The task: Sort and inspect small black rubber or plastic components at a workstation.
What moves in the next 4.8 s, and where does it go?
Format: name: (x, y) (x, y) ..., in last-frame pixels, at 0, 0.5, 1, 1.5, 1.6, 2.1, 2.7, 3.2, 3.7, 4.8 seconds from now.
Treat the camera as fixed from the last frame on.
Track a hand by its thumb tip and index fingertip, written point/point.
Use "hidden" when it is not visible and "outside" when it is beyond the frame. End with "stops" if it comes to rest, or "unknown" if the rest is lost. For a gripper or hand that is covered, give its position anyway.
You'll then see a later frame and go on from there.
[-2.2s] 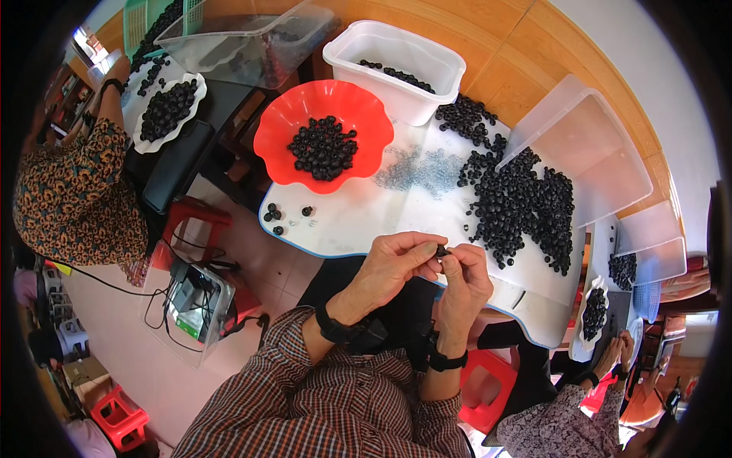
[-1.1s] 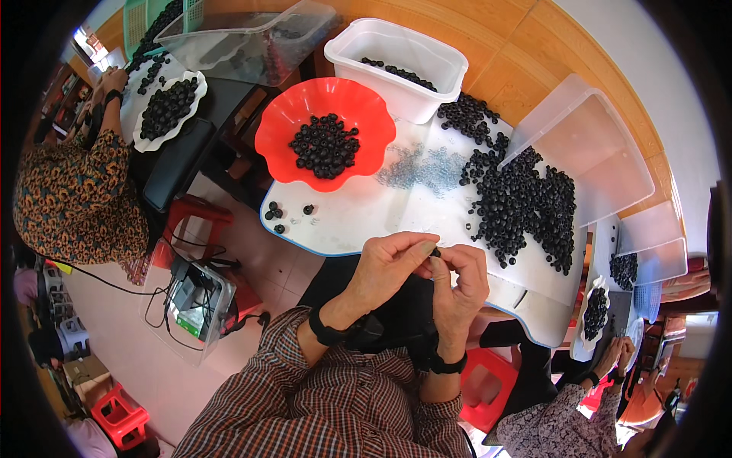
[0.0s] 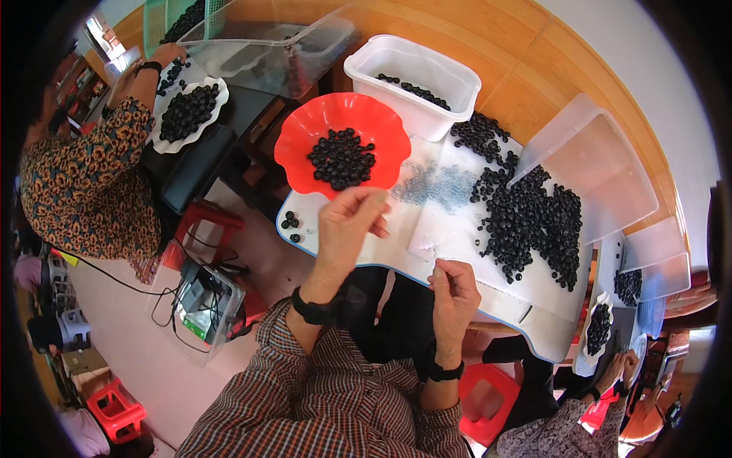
thin metal pin tool: (436, 259) (431, 258) (432, 259) (431, 260) (432, 259) (450, 268) (469, 277) stops
left hand: (379, 196)/(385, 192) (370, 177)/(370, 171) (406, 207)/(403, 200) (404, 206)/(403, 203) (414, 213)/(416, 212) (442, 252)/(448, 247) (465, 243)/(477, 236) (468, 243)/(466, 242) (466, 242)/(470, 244) (487, 246)/(482, 237)
right hand: (439, 271)/(440, 264) (434, 271)/(435, 263) (436, 272)/(437, 264) (434, 271)/(436, 264) (435, 270)/(437, 263) (444, 265)/(449, 256) (481, 281)/(483, 277) (477, 280)/(480, 277) stops

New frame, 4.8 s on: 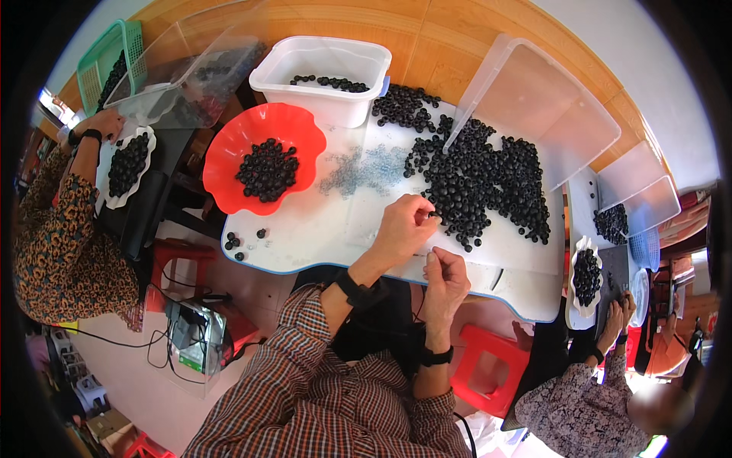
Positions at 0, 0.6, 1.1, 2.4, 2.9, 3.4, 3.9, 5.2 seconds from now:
black round cap: hidden (410, 229) (413, 241) hidden (390, 253) (394, 247) stops
small black plug: hidden hidden (422, 234) (422, 234) (422, 234) (414, 239) (407, 242) (403, 245)
thin metal pin tool: (421, 254) (425, 248) (416, 244) hidden (408, 254) (405, 253) (404, 250) hidden
left hand: (435, 220)/(428, 211) (402, 223)/(413, 223) (400, 233)/(414, 238) (383, 253)/(393, 254) (383, 245)/(393, 247) (388, 240)/(399, 237) stops
right hand: (431, 257)/(435, 254) (428, 256)/(430, 250) (418, 252)/(421, 244) (392, 265)/(395, 261) (433, 244)/(437, 234) (420, 246)/(422, 242) (412, 248)/(412, 240) (410, 249)/(408, 236)

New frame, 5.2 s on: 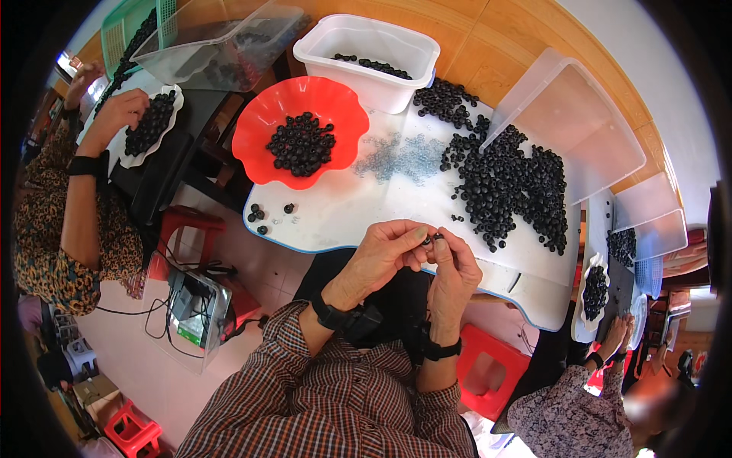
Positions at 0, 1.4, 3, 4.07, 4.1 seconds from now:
left hand: (419, 229)/(433, 230) (418, 229)/(431, 229) (417, 241)/(422, 238) (414, 246)/(425, 244) (414, 245)/(425, 244)
right hand: (441, 242)/(440, 229) (432, 245)/(437, 241) (419, 251)/(424, 247) (410, 247)/(413, 232) (410, 248)/(413, 232)

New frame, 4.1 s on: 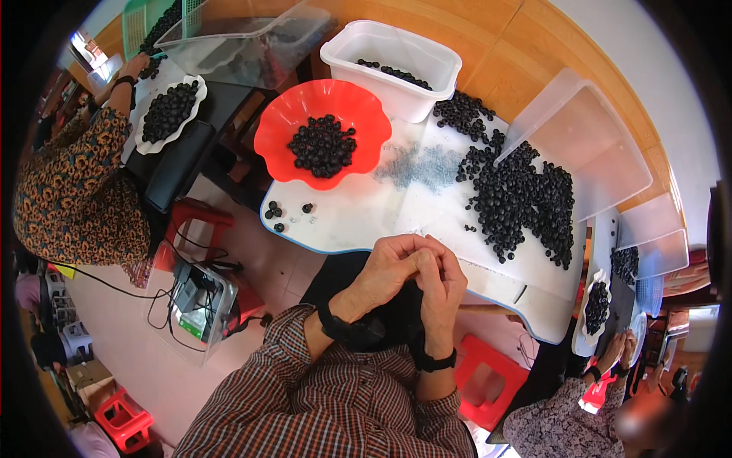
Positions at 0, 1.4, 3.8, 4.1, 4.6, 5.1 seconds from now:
left hand: (430, 252)/(440, 252) (399, 195)/(399, 179) (429, 243)/(429, 248) (447, 248)/(448, 255) (477, 233)/(484, 228) (483, 238)/(482, 231)
right hand: (426, 254)/(428, 239) (433, 252)/(433, 242) (437, 252)/(437, 239) (450, 256)/(451, 248) (479, 263)/(478, 259) (484, 263)/(482, 261)

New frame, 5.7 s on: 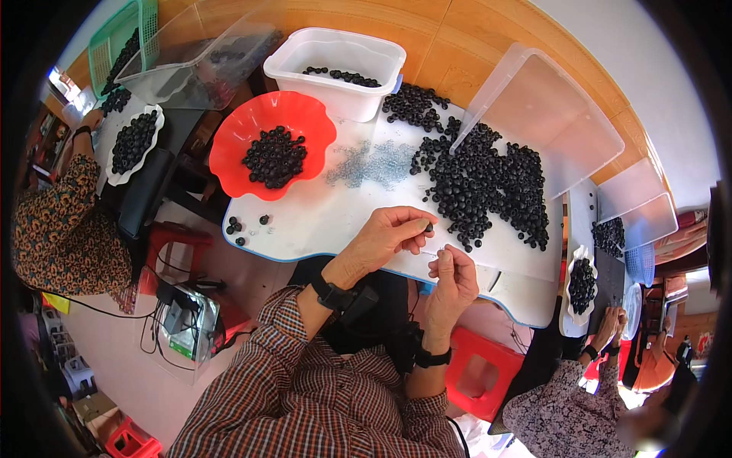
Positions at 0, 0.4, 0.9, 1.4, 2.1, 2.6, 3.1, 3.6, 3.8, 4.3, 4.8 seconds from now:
black round cap: (429, 228) (417, 237) (413, 242) (409, 243) (405, 243) (402, 243) (401, 244) (398, 245) (398, 245) (395, 245) (387, 244)
thin metal pin tool: (432, 253) (423, 245) (417, 248) (412, 249) (408, 248) (405, 247) hidden hidden hidden hidden (393, 251)
left hand: (422, 221)/(434, 221) (408, 228)/(422, 229) (408, 235)/(417, 235) (402, 235)/(415, 235) (396, 235)/(408, 234) (393, 236)/(406, 231) (394, 239)/(405, 235) (392, 240)/(403, 237) (391, 242)/(401, 238) (388, 238)/(401, 238) (378, 237)/(393, 235)
right hand: (446, 254)/(446, 249) (429, 251)/(431, 245) (424, 250)/(425, 243) (420, 250)/(420, 247) (416, 250)/(417, 244) (411, 250)/(412, 246) (405, 251)/(407, 247) (400, 250)/(403, 248) stops

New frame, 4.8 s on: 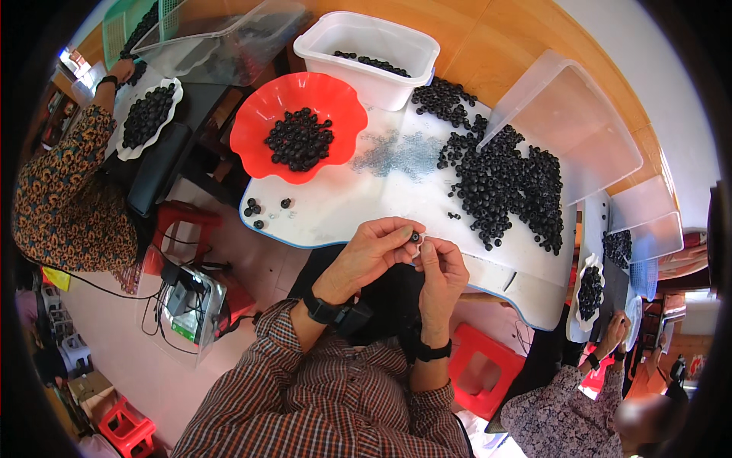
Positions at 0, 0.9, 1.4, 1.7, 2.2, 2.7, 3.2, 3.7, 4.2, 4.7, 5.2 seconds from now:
small black plug: (451, 215) (448, 216) (420, 228) (420, 229) (424, 229) (427, 229) (426, 229) (416, 229) (413, 230) stops
right hand: (428, 245)/(426, 242) (451, 221)/(453, 215) (426, 236)/(427, 228) (424, 235)/(425, 229) (425, 235)/(430, 229) (430, 233)/(439, 218) (428, 234)/(429, 226) (419, 236)/(421, 230) (415, 237)/(418, 231) stops

